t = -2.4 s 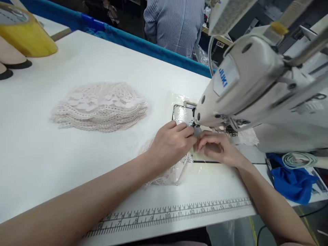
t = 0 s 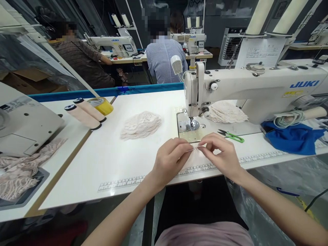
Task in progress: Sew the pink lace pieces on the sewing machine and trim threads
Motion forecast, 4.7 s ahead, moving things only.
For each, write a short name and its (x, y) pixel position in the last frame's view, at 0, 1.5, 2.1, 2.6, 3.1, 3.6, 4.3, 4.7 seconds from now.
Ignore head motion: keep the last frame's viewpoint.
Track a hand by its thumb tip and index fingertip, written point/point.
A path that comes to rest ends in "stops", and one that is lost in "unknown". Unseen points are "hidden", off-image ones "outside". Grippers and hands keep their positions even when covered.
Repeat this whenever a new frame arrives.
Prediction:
pale pink lace piece: (192, 156) (201, 164) (198, 173) (195, 178) (195, 180) (195, 179) (205, 166) (205, 166)
left hand: (190, 149)/(193, 151) (195, 160)/(203, 156) (199, 159)/(205, 157) (200, 160)/(205, 156) (203, 161)/(206, 161) (205, 158)/(207, 159) (200, 163)/(205, 167) (200, 163)/(204, 167)
right hand: (201, 147)/(199, 146) (208, 164)/(205, 163) (212, 167)/(207, 169) (209, 164)/(208, 165) (209, 159)/(205, 160) (208, 159)/(205, 155) (212, 162)/(209, 162) (211, 162)/(208, 163)

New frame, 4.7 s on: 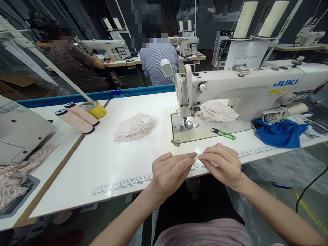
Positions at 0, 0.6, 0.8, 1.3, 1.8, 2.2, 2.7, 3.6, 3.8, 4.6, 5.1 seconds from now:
pale pink lace piece: (196, 163) (178, 184) (193, 164) (193, 157) hidden hidden hidden (188, 188) stops
green thread snips: (224, 134) (222, 134) (222, 139) (206, 163) (207, 164) stops
left hand: (192, 160)/(195, 163) (192, 160)/(196, 161) (191, 160)/(194, 163) (191, 164)/(193, 167) (191, 165)/(193, 169) (192, 164)/(192, 170) (194, 166)/(194, 171) (195, 163)/(199, 164) stops
right hand: (202, 159)/(199, 159) (236, 143)/(224, 134) (229, 144)/(217, 134) (212, 171)/(200, 154) (212, 171)/(200, 159) (214, 170)/(203, 158) (216, 171)/(206, 160) (213, 173)/(203, 162) stops

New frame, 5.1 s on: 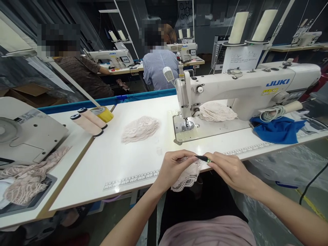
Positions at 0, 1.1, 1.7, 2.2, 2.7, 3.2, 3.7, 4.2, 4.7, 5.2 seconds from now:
pale pink lace piece: (188, 177) (181, 170) (176, 147) (181, 130) (181, 127) stops
green thread snips: (206, 159) (236, 130) stops
left hand: (197, 158)/(199, 158) (192, 148)/(192, 150) (186, 131)/(187, 130) (186, 140)/(187, 133) (189, 137)/(188, 127) (190, 135)/(187, 126) (191, 135)/(188, 126) (191, 135)/(188, 126) (190, 135)/(188, 126) (186, 137)/(186, 133)
right hand: (212, 165)/(203, 157) (232, 131)/(233, 126) (194, 132)/(188, 135) (192, 129)/(188, 132) (196, 127)/(189, 127) (195, 127)/(190, 127) (196, 127)/(191, 127) (196, 126)/(193, 129) (197, 126)/(193, 128) (194, 127)/(188, 129)

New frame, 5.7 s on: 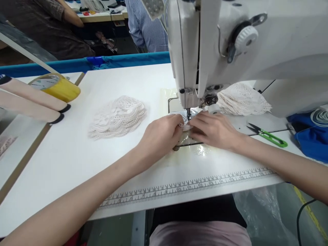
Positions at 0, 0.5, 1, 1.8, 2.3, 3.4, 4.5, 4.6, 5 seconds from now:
pale pink lace piece: (186, 124) (184, 124) (190, 123) (182, 121) (182, 119) (179, 117) stops
left hand: (176, 127)/(179, 133) (185, 124)/(190, 122) (191, 130)/(190, 130) (188, 135)/(193, 128) (186, 131)/(192, 124) (186, 136)/(192, 129) (188, 135)/(192, 126) (188, 135)/(192, 126) (189, 132)/(192, 124)
right hand: (192, 131)/(192, 128) (196, 119)/(192, 119) (198, 126)/(194, 127) (201, 127)/(195, 130) (202, 123)/(195, 127) (202, 125)/(192, 127) (203, 125)/(194, 125) (203, 124)/(194, 125) (203, 123)/(194, 121)

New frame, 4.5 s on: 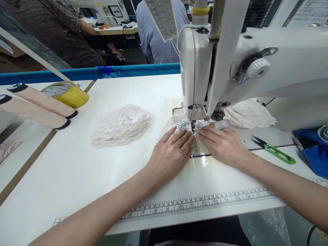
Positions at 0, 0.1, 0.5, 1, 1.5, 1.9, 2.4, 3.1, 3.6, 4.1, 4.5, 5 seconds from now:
pale pink lace piece: (183, 127) (183, 127) (183, 126) (185, 124) (190, 142) (195, 139) (197, 138) (198, 138) (199, 132) (200, 131) (199, 128) (199, 128)
left hand: (193, 147)/(196, 137) (193, 147)/(197, 137) (193, 144)/(196, 135) (194, 144)/(195, 134) (183, 139)/(182, 135) (182, 138)/(193, 134) (185, 144)/(194, 137) (185, 144)/(195, 138) (186, 147)/(195, 141) (185, 146)/(195, 139) (185, 143)/(195, 136) (185, 143)/(194, 136)
right hand: (208, 137)/(199, 137) (208, 136)/(199, 136) (208, 135)/(198, 132) (208, 135)/(198, 132) (205, 140)/(198, 143) (201, 145)/(196, 144) (202, 136)/(199, 130) (205, 137)/(198, 130) (207, 142)/(199, 144) (208, 141)/(200, 142) (209, 139)/(198, 138) (208, 139)/(198, 140)

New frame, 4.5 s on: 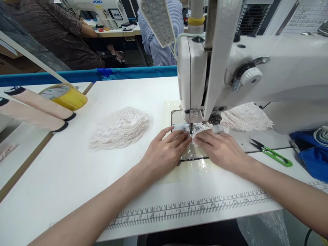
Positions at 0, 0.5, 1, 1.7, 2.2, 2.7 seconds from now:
left hand: (183, 146)/(193, 139) (183, 146)/(192, 138) (182, 145)/(192, 139) (183, 141)/(190, 133) (183, 140)/(189, 131) (189, 149)/(193, 137)
right hand: (207, 142)/(196, 140) (206, 142)/(196, 143) (206, 141)/(196, 141) (205, 140)/(195, 138) (206, 137)/(197, 133) (199, 149)/(196, 150)

